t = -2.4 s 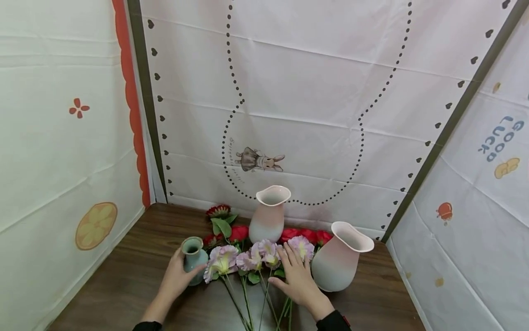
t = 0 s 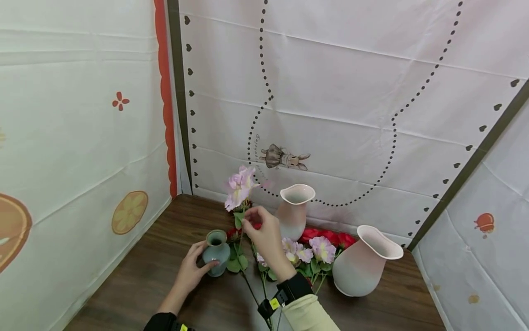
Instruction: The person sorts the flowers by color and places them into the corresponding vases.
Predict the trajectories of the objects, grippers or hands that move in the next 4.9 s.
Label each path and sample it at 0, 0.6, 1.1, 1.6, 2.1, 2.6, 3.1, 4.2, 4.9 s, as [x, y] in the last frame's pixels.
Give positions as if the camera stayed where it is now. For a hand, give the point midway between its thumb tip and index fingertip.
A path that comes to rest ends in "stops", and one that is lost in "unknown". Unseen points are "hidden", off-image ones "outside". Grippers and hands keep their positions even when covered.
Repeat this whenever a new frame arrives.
pink iris flower: [241, 191] [219, 185] [206, 199] [207, 210] [207, 218] [208, 229] [207, 226] [198, 228] [198, 228]
right hand: [234, 217] [216, 205] [203, 218] [200, 229] [201, 230] [204, 232] [213, 240] [274, 258] [274, 281]

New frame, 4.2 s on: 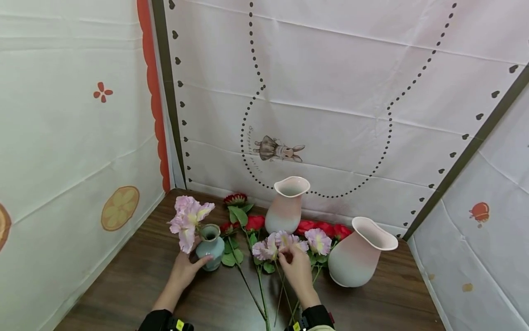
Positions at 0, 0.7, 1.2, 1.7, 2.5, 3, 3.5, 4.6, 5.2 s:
pink iris flower: [264, 248] [266, 249] [265, 245] [268, 217] [259, 188] [247, 189] [217, 204] [218, 228] [219, 226]
right hand: [269, 252] [269, 275] [268, 272] [260, 248] [241, 215] [225, 211] [205, 223] [212, 237] [248, 248]

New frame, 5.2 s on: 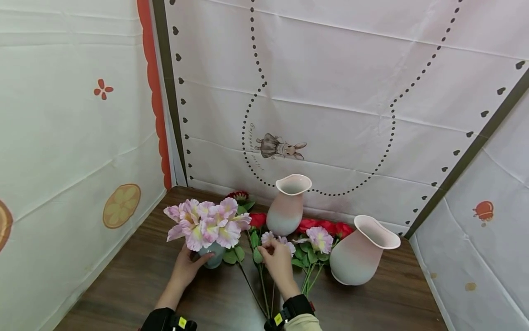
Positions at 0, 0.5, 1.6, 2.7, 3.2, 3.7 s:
pink iris flower: [279, 244] [290, 246] [289, 247] [292, 230] [292, 214] [271, 206]
right hand: [250, 246] [274, 252] [274, 273] [274, 256] [264, 241] [240, 227]

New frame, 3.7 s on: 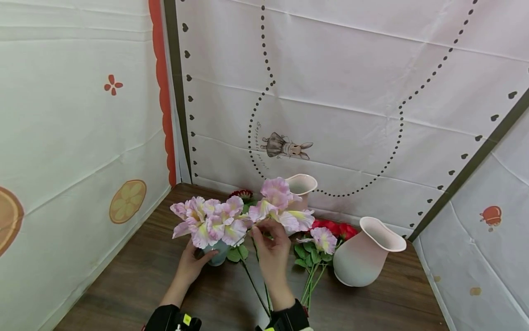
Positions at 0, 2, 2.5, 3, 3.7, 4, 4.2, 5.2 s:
pink iris flower: [281, 207] [206, 235] [216, 227] stops
right hand: [246, 225] [200, 231] [209, 230] [213, 236] [243, 243] [262, 246] [276, 250] [301, 265]

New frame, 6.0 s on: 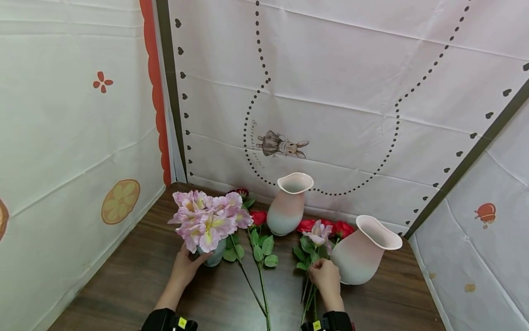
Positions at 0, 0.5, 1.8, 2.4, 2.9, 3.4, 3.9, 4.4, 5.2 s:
pink iris flower: [319, 234] [319, 217] [252, 211] [229, 220] stops
right hand: [300, 268] [292, 249] [217, 227] [206, 226] [209, 230] [208, 231] [210, 231] [232, 245] [300, 243]

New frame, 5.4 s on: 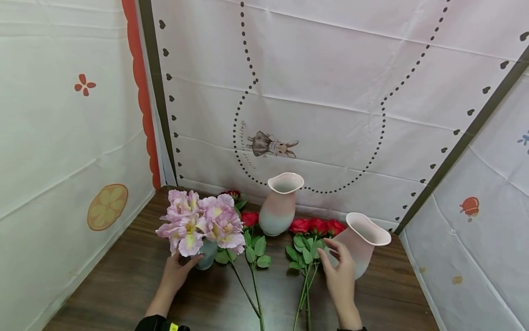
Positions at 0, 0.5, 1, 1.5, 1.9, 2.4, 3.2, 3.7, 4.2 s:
left hand: [189, 247] [189, 247] [189, 247] [188, 246] [188, 246] [186, 248] [237, 266] [280, 262] [294, 278]
right hand: [310, 242] [357, 248] [366, 245] [355, 243] stops

